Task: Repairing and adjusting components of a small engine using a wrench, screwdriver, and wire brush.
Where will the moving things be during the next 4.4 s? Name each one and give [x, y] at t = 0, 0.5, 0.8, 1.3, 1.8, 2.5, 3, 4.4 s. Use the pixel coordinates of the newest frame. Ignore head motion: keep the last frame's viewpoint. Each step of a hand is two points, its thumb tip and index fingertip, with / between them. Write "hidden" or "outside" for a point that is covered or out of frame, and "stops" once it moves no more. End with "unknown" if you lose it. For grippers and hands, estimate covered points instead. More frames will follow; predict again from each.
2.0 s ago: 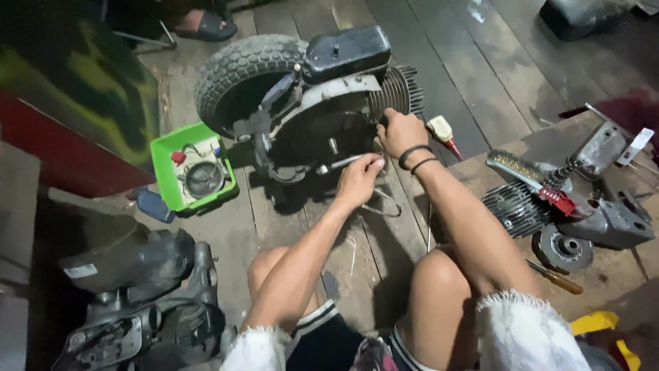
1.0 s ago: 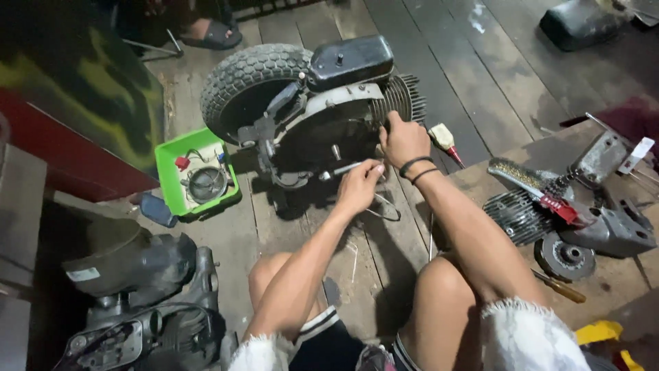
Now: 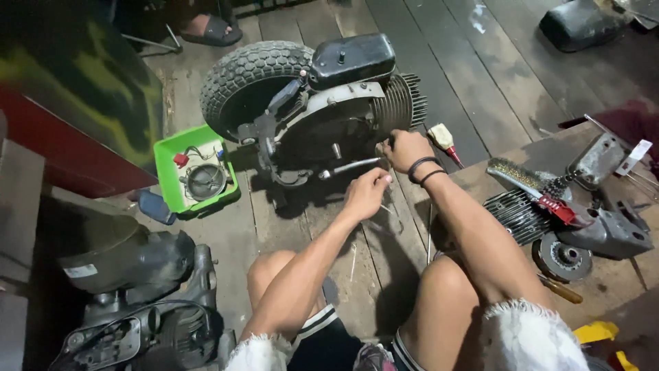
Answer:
thin looped metal wire: [394, 213] [401, 212] [398, 218] [388, 207] [391, 206] [389, 202] [385, 203] [375, 203]
left hand: [388, 180]/[390, 180] [391, 178]/[393, 178] [389, 174]/[392, 177] [389, 173]/[390, 173] [386, 171]/[388, 171] [378, 162]/[382, 162] [374, 158]/[378, 157] [368, 154]/[372, 156]
right hand: [388, 145]/[393, 143] [390, 145]/[397, 144] [387, 140]/[397, 141] [384, 132]/[395, 133] [388, 125]/[396, 124] [387, 120]/[396, 125] [386, 115]/[393, 120] [385, 115]/[394, 117]

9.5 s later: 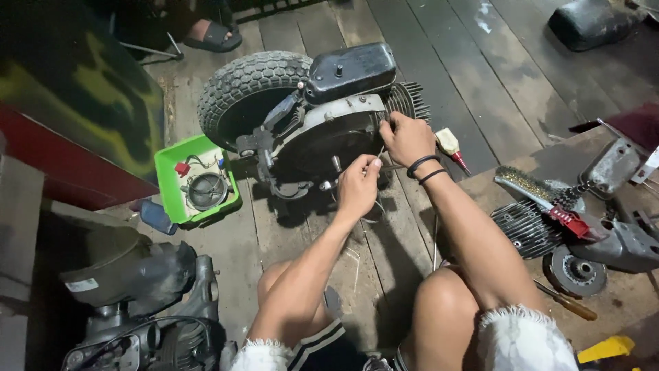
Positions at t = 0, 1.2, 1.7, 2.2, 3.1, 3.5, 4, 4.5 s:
thin looped metal wire: [382, 211] [385, 206] [385, 167] [381, 207] [379, 206] [380, 212] [379, 209] [380, 220]
right hand: [385, 124]/[395, 132] [381, 122]/[389, 123] [379, 118]/[386, 121] [380, 119]/[389, 114] [381, 125]/[390, 119] [382, 125]/[391, 121] [379, 126]/[390, 124] [380, 132]/[389, 126]

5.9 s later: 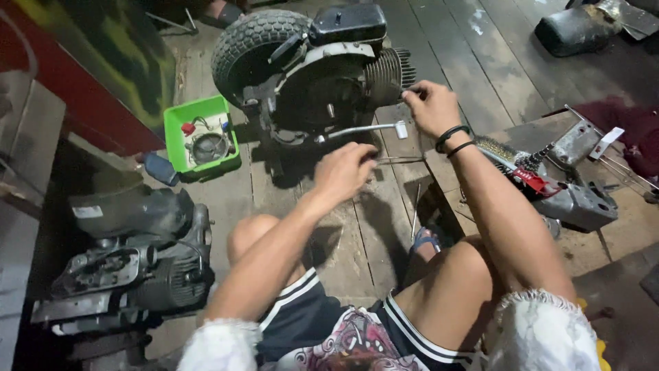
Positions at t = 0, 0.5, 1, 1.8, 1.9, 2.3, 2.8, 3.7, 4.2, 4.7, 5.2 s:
thin looped metal wire: [402, 160] [425, 153] [398, 129] [393, 127] [393, 125] [393, 129] [389, 125] [393, 143] [398, 137] [395, 129] [397, 130]
left hand: [371, 166]/[373, 153] [282, 178]/[280, 170] [289, 149]/[290, 143] stops
right hand: [405, 96]/[409, 92] [420, 93]/[429, 96] [387, 67]/[396, 68] [387, 72]/[396, 74] [386, 72]/[396, 75] [388, 77]/[396, 80] [386, 87]/[394, 84] [387, 80]/[395, 86] [386, 73]/[395, 75] stops

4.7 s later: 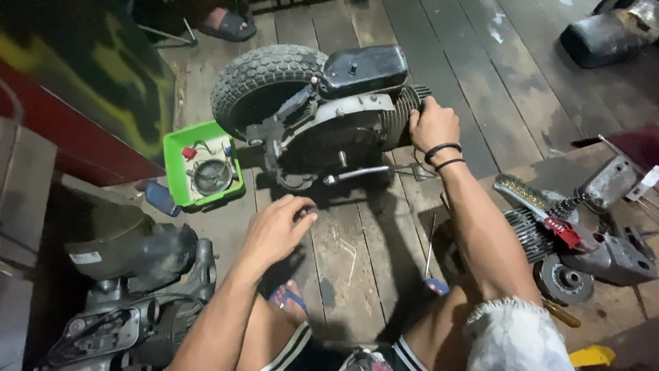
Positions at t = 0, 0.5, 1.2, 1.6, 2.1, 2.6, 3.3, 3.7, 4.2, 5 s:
thin looped metal wire: [424, 171] [427, 174] [426, 172] [425, 178] [413, 193] [428, 175] [426, 173] [422, 179] [425, 179] [432, 180]

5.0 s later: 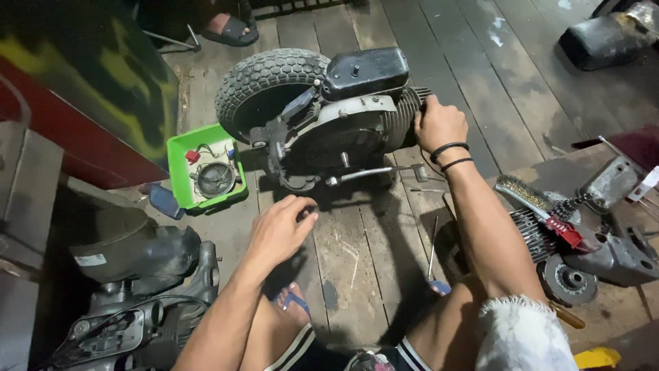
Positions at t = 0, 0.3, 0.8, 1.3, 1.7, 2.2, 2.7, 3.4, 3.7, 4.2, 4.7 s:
thin looped metal wire: [435, 181] [433, 180] [433, 179] [431, 180] [428, 177] [429, 185] [408, 177] [439, 187] [443, 190] [460, 198] [456, 197]
left hand: [312, 217]/[313, 206] [311, 217]/[313, 206] [313, 217]/[314, 207] [313, 217]/[316, 207] [314, 218]/[317, 207] [317, 217]/[318, 206] [321, 218]/[322, 207] [328, 219]/[329, 208] [328, 219]/[329, 208] [328, 221]/[330, 208] [331, 225]/[334, 211]
right hand: [421, 114]/[431, 110] [418, 117]/[428, 113] [419, 126]/[428, 118] [418, 111]/[430, 109] [420, 110]/[432, 106] [415, 126]/[424, 120] [405, 152]/[409, 152] [415, 143]/[414, 140] [417, 139]/[416, 139] [415, 143]/[415, 141] [419, 139]/[419, 139]

